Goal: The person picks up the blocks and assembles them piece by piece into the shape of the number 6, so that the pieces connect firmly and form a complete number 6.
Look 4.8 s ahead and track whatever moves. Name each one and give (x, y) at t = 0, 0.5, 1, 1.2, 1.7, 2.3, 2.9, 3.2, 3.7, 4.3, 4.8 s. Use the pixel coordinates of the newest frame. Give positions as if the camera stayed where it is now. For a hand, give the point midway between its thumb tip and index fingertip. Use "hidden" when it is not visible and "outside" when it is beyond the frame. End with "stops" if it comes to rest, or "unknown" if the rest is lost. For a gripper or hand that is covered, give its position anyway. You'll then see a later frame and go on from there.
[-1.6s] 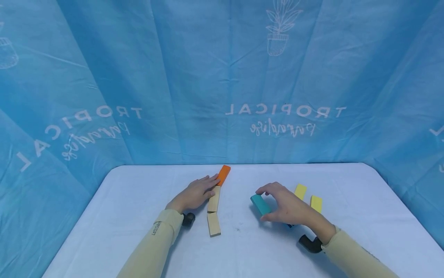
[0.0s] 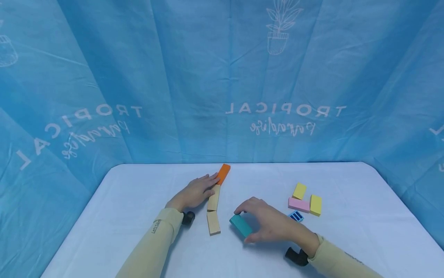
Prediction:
teal block: (241, 226) (235, 237) (230, 243) (228, 246) stops
right hand: (233, 225) (226, 235) (221, 242) (220, 245) (218, 247) (218, 247) (220, 248) (219, 247) (220, 246) (229, 237) (244, 229)

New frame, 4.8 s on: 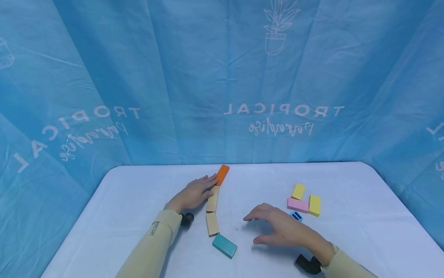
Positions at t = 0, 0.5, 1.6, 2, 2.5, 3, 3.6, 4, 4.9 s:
blue striped block: (296, 216) (296, 216) (296, 216) (292, 220) (291, 219) (290, 219) (285, 221) (279, 224) (265, 235)
right hand: (243, 230) (259, 222) (282, 218) (284, 220) (284, 220) (284, 220) (279, 219) (272, 222) (257, 235)

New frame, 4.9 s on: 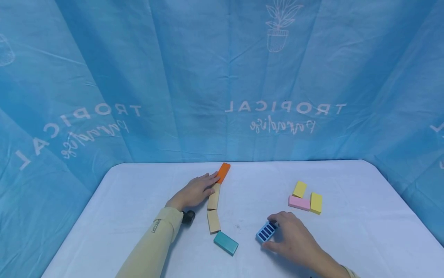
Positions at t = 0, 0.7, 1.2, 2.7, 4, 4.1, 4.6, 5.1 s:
blue striped block: (266, 232) (258, 239) (255, 242) (253, 244) (250, 246) stops
right hand: (259, 233) (250, 239) (247, 242) (249, 240) (248, 245) (248, 245) (248, 246) (250, 241)

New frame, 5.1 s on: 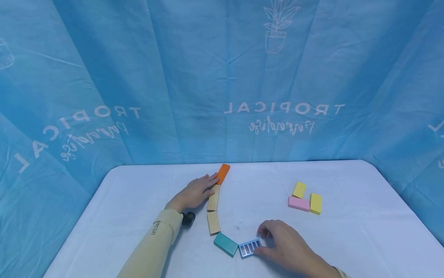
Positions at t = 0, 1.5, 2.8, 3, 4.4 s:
right hand: (250, 243) (285, 199) (295, 189) stops

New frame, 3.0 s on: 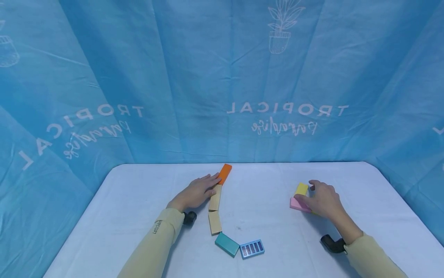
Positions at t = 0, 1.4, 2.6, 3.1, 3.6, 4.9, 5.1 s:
yellow block: (302, 190) (301, 187) (302, 186) (298, 191) (292, 198) (277, 220) (275, 224)
right hand: (297, 190) (295, 189) (296, 187) (290, 193) (285, 199) (269, 220) (267, 224)

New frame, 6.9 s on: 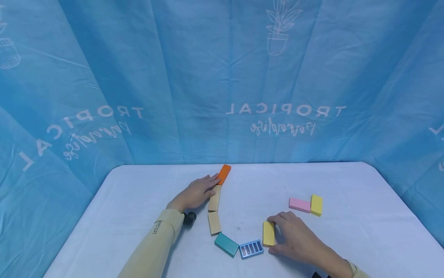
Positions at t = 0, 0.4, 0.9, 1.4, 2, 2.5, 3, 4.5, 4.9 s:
right hand: (262, 236) (263, 236) (262, 234) (262, 233) (276, 215) (287, 205) (292, 202) (290, 201) (289, 200)

